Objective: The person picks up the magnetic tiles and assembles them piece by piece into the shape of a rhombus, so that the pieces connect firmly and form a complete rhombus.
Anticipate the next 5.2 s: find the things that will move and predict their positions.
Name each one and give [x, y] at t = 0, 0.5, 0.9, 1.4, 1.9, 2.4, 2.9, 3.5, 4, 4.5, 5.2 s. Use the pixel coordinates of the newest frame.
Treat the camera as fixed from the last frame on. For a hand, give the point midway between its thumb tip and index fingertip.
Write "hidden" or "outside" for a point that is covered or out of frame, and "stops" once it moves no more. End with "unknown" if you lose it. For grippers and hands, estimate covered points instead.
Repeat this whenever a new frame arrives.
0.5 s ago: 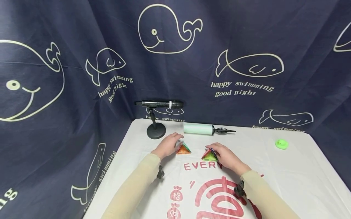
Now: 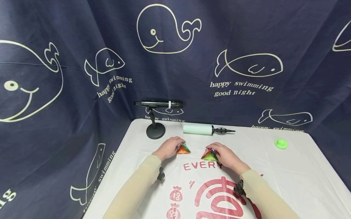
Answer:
orange, red and green magnetic tile pyramid: [184, 149] [185, 149] [186, 150] [186, 149] [187, 150] [190, 151] [193, 151] [195, 152] [196, 152] stops
left hand: [186, 144] [185, 146] [186, 149] [186, 148] [187, 149] [190, 150] [193, 151] [195, 151] stops
right hand: [214, 151] [220, 151] [223, 155] [223, 155] [220, 156] [216, 155] [214, 155] [212, 155] stops

